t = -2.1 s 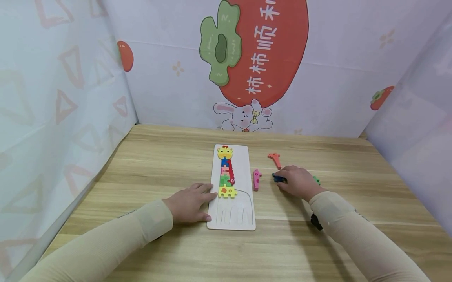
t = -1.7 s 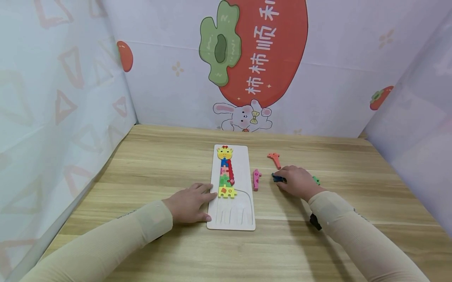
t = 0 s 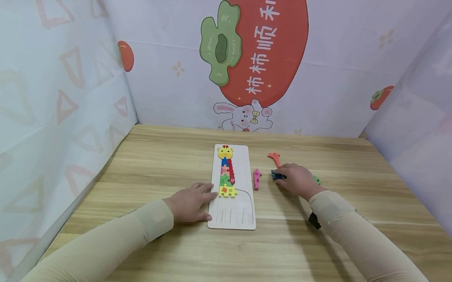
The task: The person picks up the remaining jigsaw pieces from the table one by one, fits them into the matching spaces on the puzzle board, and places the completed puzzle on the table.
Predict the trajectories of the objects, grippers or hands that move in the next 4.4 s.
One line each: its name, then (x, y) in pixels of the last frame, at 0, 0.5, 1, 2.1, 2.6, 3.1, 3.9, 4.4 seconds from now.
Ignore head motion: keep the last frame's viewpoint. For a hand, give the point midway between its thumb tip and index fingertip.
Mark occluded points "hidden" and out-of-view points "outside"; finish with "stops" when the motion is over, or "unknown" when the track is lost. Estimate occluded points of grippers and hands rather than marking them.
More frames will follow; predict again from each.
dark blue curved jigsaw piece: (279, 176) (277, 176) (275, 176) (271, 176) (269, 177) (266, 178) (263, 177) (260, 179)
right hand: (276, 179) (274, 179) (271, 179) (267, 179) (265, 180) (262, 181) (258, 181) (256, 183)

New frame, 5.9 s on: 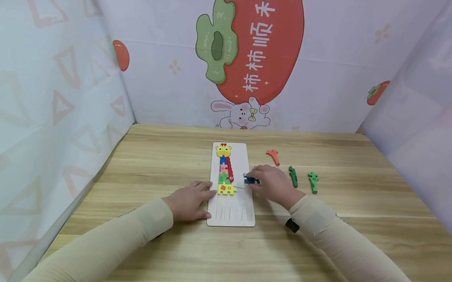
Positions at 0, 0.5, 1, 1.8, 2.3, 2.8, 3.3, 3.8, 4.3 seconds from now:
dark blue curved jigsaw piece: (251, 180) (249, 182) (246, 184) (244, 187) (242, 188) stops
right hand: (247, 185) (245, 187) (243, 189) (239, 191) (238, 193) stops

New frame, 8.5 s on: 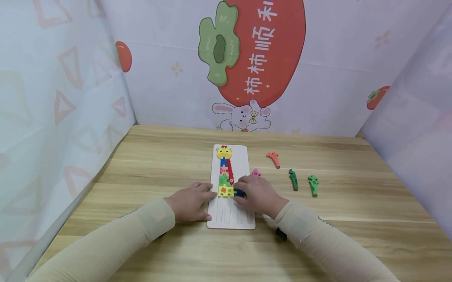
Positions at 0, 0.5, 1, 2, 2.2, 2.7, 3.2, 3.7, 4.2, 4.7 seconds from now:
right hand: (233, 196) (231, 193) (231, 192) (234, 190) (234, 191) (236, 190) (238, 190) (241, 190) (242, 189) (244, 188)

